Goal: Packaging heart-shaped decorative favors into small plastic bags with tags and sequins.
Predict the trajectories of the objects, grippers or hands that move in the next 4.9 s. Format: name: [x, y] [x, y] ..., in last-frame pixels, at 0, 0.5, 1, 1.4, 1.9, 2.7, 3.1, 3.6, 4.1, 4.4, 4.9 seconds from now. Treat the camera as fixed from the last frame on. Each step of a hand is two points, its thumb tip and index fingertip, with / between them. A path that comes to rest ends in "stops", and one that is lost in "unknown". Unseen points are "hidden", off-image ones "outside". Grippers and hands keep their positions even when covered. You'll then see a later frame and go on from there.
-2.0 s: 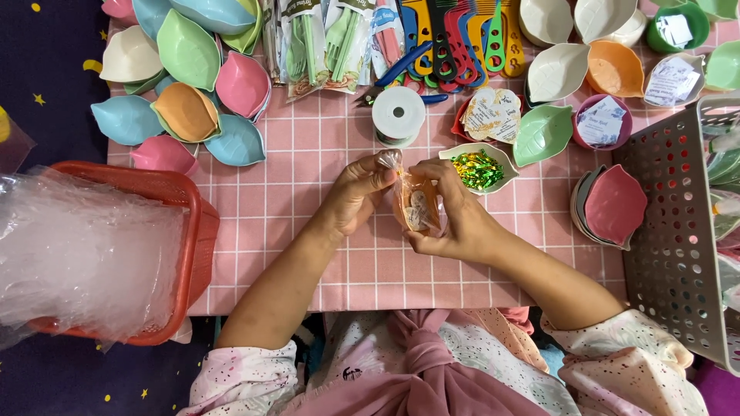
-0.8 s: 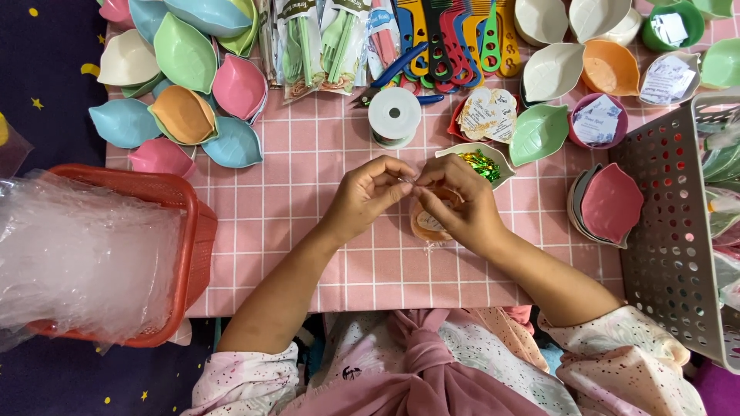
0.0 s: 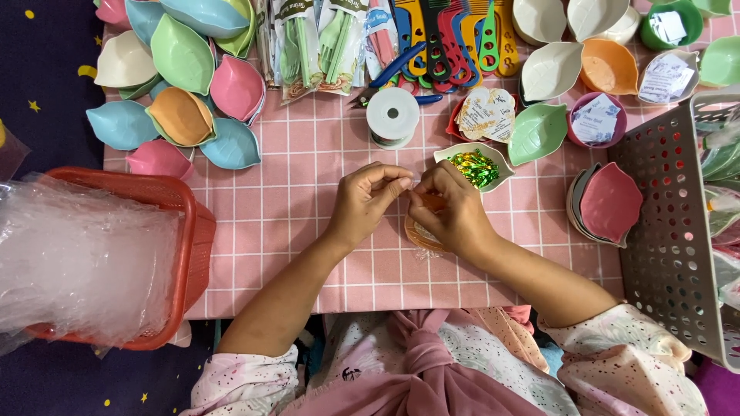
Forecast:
left hand: [408, 179]/[414, 173] [408, 179]/[407, 174] [406, 174]/[407, 169] [408, 177]/[409, 173] [403, 175]/[404, 169] [406, 186]/[410, 178] [409, 195]/[411, 188] [413, 196]/[412, 190] [411, 191]/[406, 191] [412, 188]/[408, 163] [422, 188]/[427, 182]
right hand: [411, 196]/[421, 196] [410, 196]/[417, 198] [414, 188]/[414, 186] [408, 196]/[407, 192] [425, 174]/[417, 175] [421, 197]/[416, 187] [418, 207]/[415, 193] [420, 206]/[421, 195] [421, 194]/[420, 191] [416, 195]/[420, 195] [418, 187]/[428, 180]

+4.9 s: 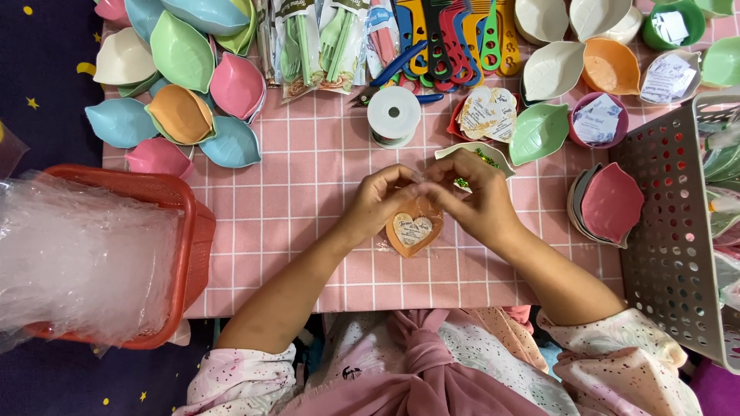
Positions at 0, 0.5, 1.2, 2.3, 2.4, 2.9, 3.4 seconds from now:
orange leaf dish in clear bag with heart tag: [414, 226] [426, 229] [405, 190] [406, 190] [406, 191] [393, 191] [394, 189]
left hand: [423, 187]/[427, 181] [435, 205]/[440, 198] [383, 154]/[377, 154] [367, 149]/[369, 146] [367, 150]/[369, 147] [358, 142]/[359, 143] [356, 142]/[357, 145]
right hand: [418, 186]/[429, 179] [430, 177]/[437, 185] [395, 218]/[414, 146] [400, 218]/[411, 148] [401, 220]/[410, 150] [400, 220]/[398, 158] [400, 215]/[400, 157]

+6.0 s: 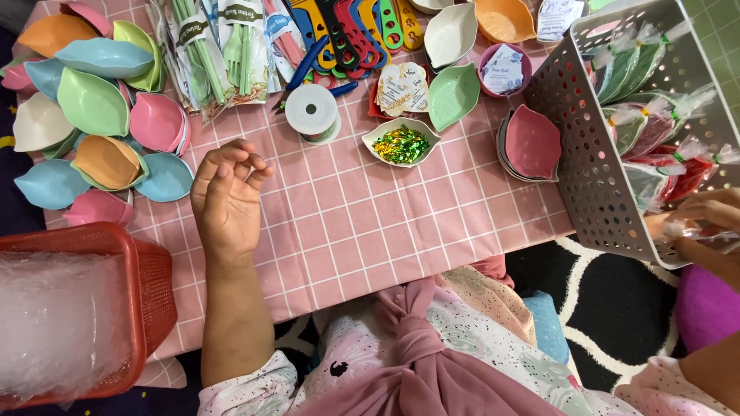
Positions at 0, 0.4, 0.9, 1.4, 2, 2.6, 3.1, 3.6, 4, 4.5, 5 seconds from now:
orange leaf dish in clear bag with heart tag: [673, 229] [661, 228] [661, 215] [653, 210] [646, 231] [629, 234] [620, 238] stops
pink leaf-shaped dish: [533, 143] [533, 143] [533, 143] [533, 143] [533, 143] [533, 143] [533, 143] [528, 138] [483, 177] [235, 182] [233, 174]
stack of blue and white leaf dishes: [517, 153] [517, 153] [517, 153] [517, 153] [517, 153] [517, 153] [517, 153] [512, 146] [469, 177] [238, 168] [240, 176]
left hand: [229, 168]/[242, 159] [219, 167]/[230, 159] [215, 166]/[224, 161] [219, 165]/[228, 160] [212, 166]/[223, 162] [215, 170]/[227, 166] [400, 230]/[402, 228] [330, 218]/[337, 219] [248, 236]/[262, 235] [214, 236]/[226, 233] [209, 239]/[221, 236]
right hand: [677, 243]/[674, 214] [646, 249]/[634, 215] [629, 219]/[627, 207] [672, 215]/[665, 206] [648, 229]/[631, 218] [600, 232]/[614, 226] [596, 233]/[621, 212] [508, 175]/[521, 178] [469, 217]/[471, 217] [267, 197]/[269, 199] [461, 158]/[454, 137]

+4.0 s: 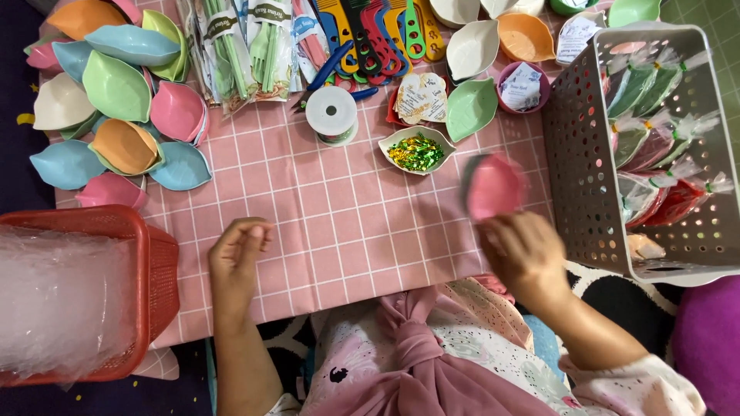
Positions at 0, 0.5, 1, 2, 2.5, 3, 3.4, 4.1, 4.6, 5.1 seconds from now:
pink leaf-shaped dish: [495, 188] [248, 176] [247, 168] [247, 168] [247, 168] [247, 168] [247, 168] [247, 168] [243, 168] [243, 157]
stack of blue and white leaf dishes: [481, 187] [254, 162] [253, 172] stops
gray perforated basket of packaged favors: [650, 154] [650, 154] [650, 154] [617, 185] stops
small clear plastic bag: hidden hidden hidden hidden hidden hidden hidden [92, 364] [289, 293] [333, 265]
left hand: [257, 230]/[271, 230] [222, 228]/[234, 226] [218, 230]/[229, 228] [219, 231]/[229, 230] [98, 355]/[92, 347] [132, 309]/[50, 321] [106, 301]/[96, 316] [89, 350]/[80, 344] [265, 244]/[269, 241] [317, 223]/[320, 221]
right hand: [477, 227]/[479, 227] [278, 193]/[281, 195] [475, 168]/[471, 147] [588, 231]/[592, 225] [495, 222]/[497, 223] [460, 189]/[462, 189] [437, 181]/[442, 179] [287, 159]/[288, 154] [271, 155]/[276, 153] [265, 143]/[275, 144]

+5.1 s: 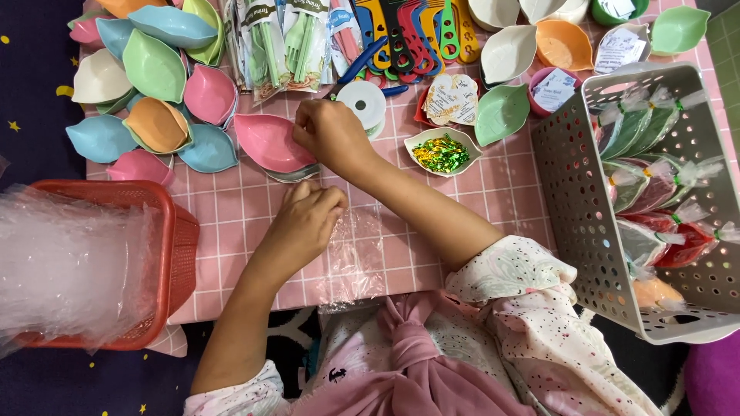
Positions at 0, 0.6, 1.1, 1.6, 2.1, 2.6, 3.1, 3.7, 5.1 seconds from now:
pink leaf-shaped dish: [273, 142] [269, 128] [415, 121] [411, 152] [401, 171] [386, 180] [393, 177] stops
small clear plastic bag: [351, 257] [351, 257] [377, 226] [373, 207] [378, 208] [378, 199] [381, 197] stops
left hand: [340, 213]/[343, 212] [342, 220]/[347, 201] [379, 179]/[382, 180] [385, 166]/[370, 131] [383, 180]/[389, 169] [372, 168]/[381, 155] [370, 173]/[382, 168] [365, 168]/[378, 163] [375, 170]/[384, 162]
right hand: [294, 130]/[304, 132] [301, 113]/[300, 109] [420, 88]/[411, 82] [398, 125]/[390, 118] [393, 142]/[382, 138] [395, 146]/[395, 143] [400, 143]/[394, 137] [462, 88]/[464, 80] [555, 86]/[566, 72]

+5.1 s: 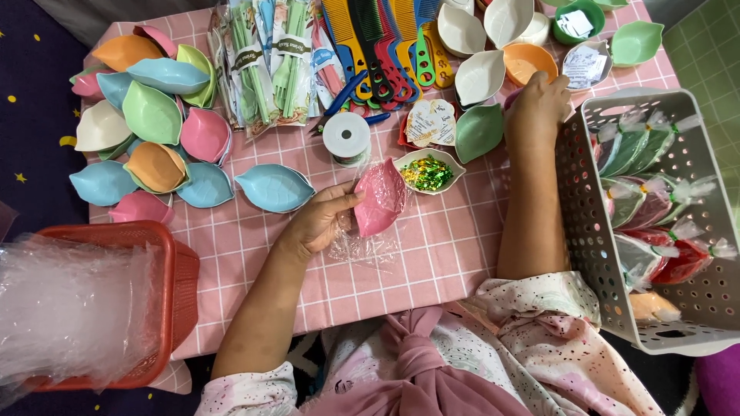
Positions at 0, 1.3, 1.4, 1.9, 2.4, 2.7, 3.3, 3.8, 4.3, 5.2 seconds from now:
pink leaf-shaped dish: [379, 198] [379, 198] [379, 199] [384, 200] [383, 198] [383, 213] [381, 203] [374, 198] [371, 198] [370, 193]
gray perforated basket of packaged favors: [653, 220] [653, 220] [653, 220] [653, 220] [653, 220] [653, 220] [626, 216] [611, 218] [589, 201] [587, 180]
small white paper tag: hidden hidden hidden [404, 142] [405, 154] [396, 188] [380, 205] [374, 202] [372, 201] [371, 196]
left hand: [363, 195]/[371, 186] [363, 198]/[372, 185] [363, 198]/[373, 185] [366, 201]/[377, 185] [363, 193]/[374, 181] [367, 194]/[379, 186] [361, 195]/[367, 177] [353, 190]/[360, 174] [350, 189]/[360, 174] [347, 185]/[357, 168]
right hand: [527, 103]/[535, 90] [543, 86]/[528, 68] [526, 73]/[521, 59] [416, 127]/[417, 112] [413, 139]/[409, 123] [397, 167]/[382, 149] [528, 154]/[550, 154] [562, 191]/[557, 172] [547, 251]/[528, 242] [578, 246]/[583, 243]

